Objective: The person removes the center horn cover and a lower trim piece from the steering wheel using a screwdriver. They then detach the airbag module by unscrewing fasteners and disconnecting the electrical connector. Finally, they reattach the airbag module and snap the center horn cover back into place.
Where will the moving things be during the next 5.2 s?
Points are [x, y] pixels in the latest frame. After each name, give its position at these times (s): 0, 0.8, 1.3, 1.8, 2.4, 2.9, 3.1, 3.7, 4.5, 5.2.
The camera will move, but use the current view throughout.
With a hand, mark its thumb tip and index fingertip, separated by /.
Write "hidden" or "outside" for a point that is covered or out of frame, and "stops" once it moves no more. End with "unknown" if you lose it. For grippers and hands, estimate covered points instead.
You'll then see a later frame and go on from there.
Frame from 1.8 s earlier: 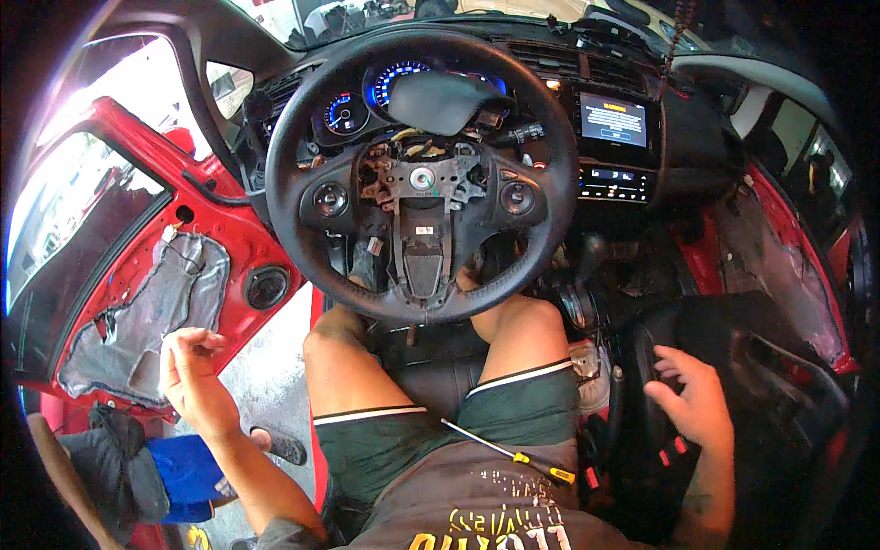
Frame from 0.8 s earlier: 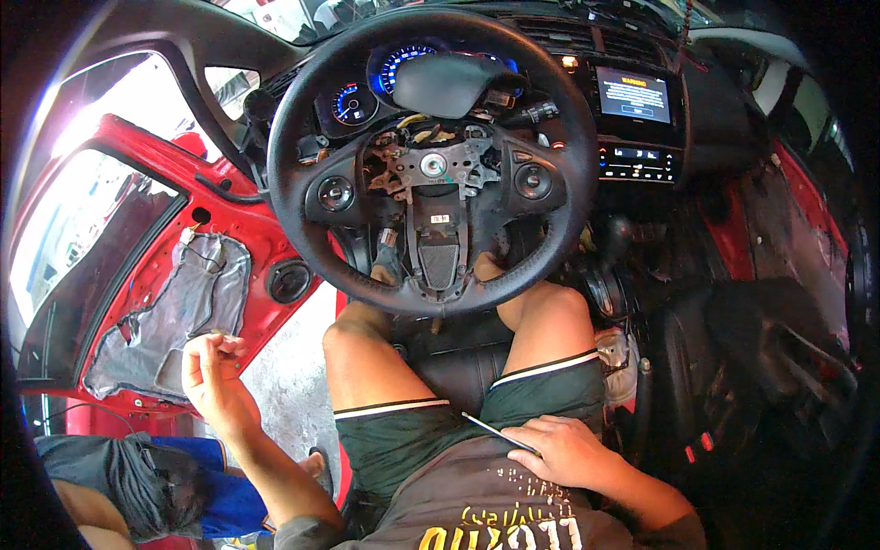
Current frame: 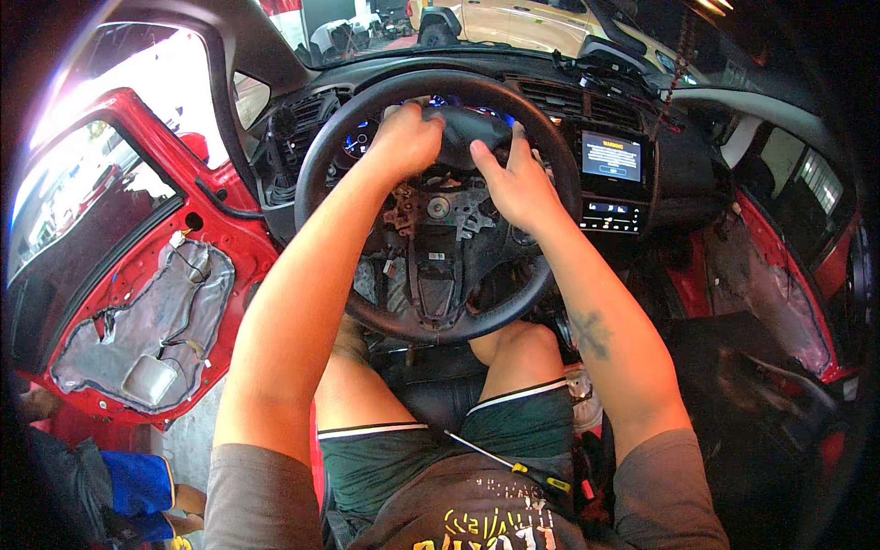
black airbag horn cover with red Honda emblem: [461, 135] [454, 136] [444, 139] [451, 177] [436, 215] [394, 211] [374, 208] [369, 212] [372, 206] [373, 185]
left hand: [435, 112]/[422, 111] [430, 102]/[438, 109] [414, 110]/[428, 117] [453, 109]/[465, 123] [457, 124]/[458, 141] [303, 194]/[316, 196] [323, 272]/[332, 267] [333, 257]/[333, 253] [333, 265]/[340, 254] [345, 251]/[326, 208]
right hand: [478, 147]/[520, 131] [487, 179]/[515, 115] [471, 224]/[481, 137] [432, 292]/[404, 257] [469, 250]/[489, 234] [405, 252]/[446, 223] [390, 247]/[429, 219] [376, 187]/[401, 166] [378, 153]/[391, 156] [392, 124]/[400, 121]

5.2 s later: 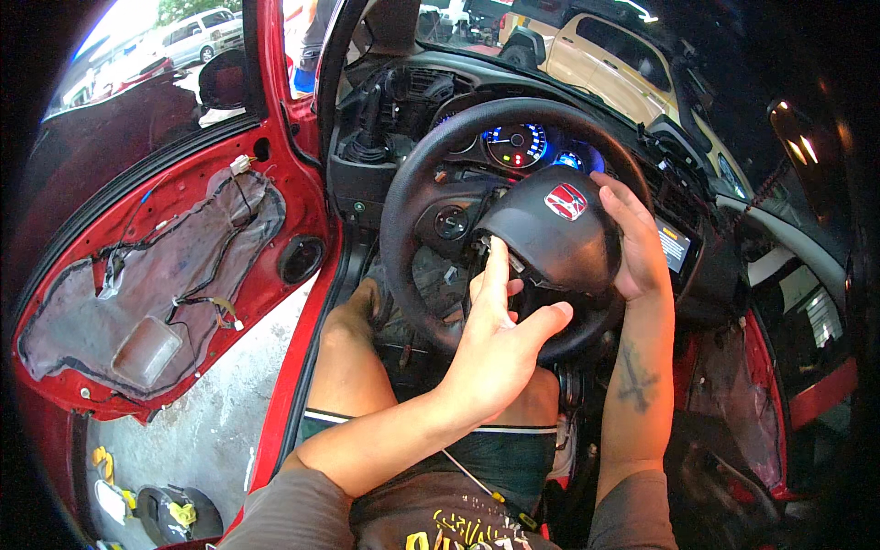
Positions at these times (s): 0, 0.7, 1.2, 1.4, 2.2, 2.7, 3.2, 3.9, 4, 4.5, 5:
black airbag horn cover with red Honda emblem: [553, 231] [542, 259] [541, 270] [541, 263] [534, 255] [534, 261] [538, 251] [530, 259] stops
yellow and black screwdriver: [496, 496] [496, 496] [496, 496] [496, 496] [496, 496] [496, 496] [496, 496] [496, 496] [496, 496] [469, 495] [485, 477]
left hand: [561, 312]/[507, 236] [517, 276]/[495, 208] [497, 285]/[486, 210] [497, 282]/[480, 213] [503, 281]/[473, 212] [473, 325]/[526, 265] [478, 312]/[541, 238] [336, 255]/[330, 222] [299, 268]/[293, 242] [289, 282]/[286, 269] [333, 307]/[330, 305]
right hand: [604, 188]/[591, 178] [542, 300]/[598, 261] [504, 342]/[588, 271] [518, 337]/[589, 248] [513, 322]/[583, 245] [520, 341]/[580, 300] [498, 343]/[563, 293] [576, 433]/[584, 415] [560, 454]/[562, 444] [493, 496]/[498, 489] [501, 477]/[500, 475]

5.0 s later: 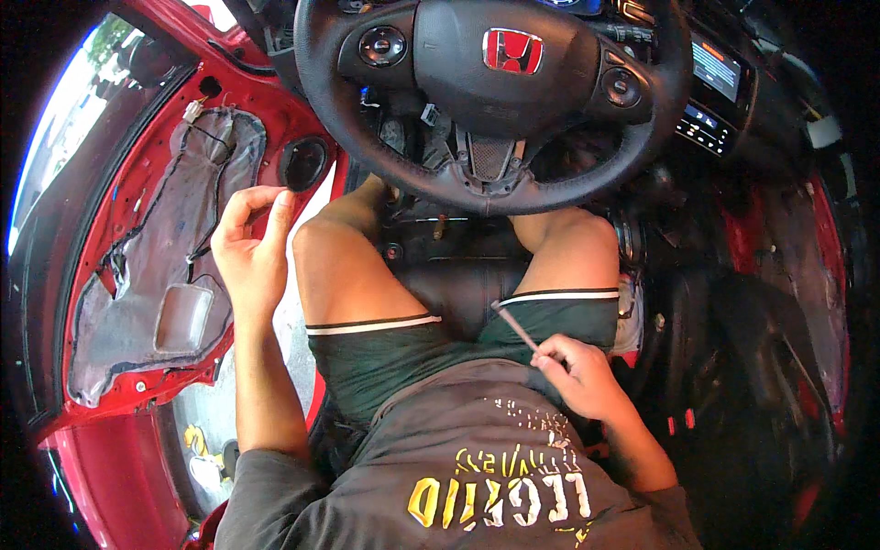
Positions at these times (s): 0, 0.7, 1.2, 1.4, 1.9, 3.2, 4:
yellow and black screwdriver: [543, 355] [598, 341] [609, 335] [620, 328] [625, 325] [632, 330] [459, 233]
thin metal rod tool: [433, 219] [433, 219] [433, 219] [445, 221] [465, 225] [430, 177] [381, 176]
thin hooked metal pick: hidden hidden hidden [422, 209] [422, 209] [409, 217] [395, 183]
left hand: [284, 198]/[283, 197] [300, 213]/[302, 206] [395, 223]/[396, 227] [437, 252]/[436, 246] [452, 248]/[452, 233] [423, 206]/[421, 194] [360, 216]/[358, 207]
right hand: [543, 360]/[543, 358] [600, 304]/[588, 294] [605, 305]/[596, 307] [617, 303]/[609, 311] [624, 293]/[611, 303] [627, 296]/[617, 310] [450, 224]/[448, 223]

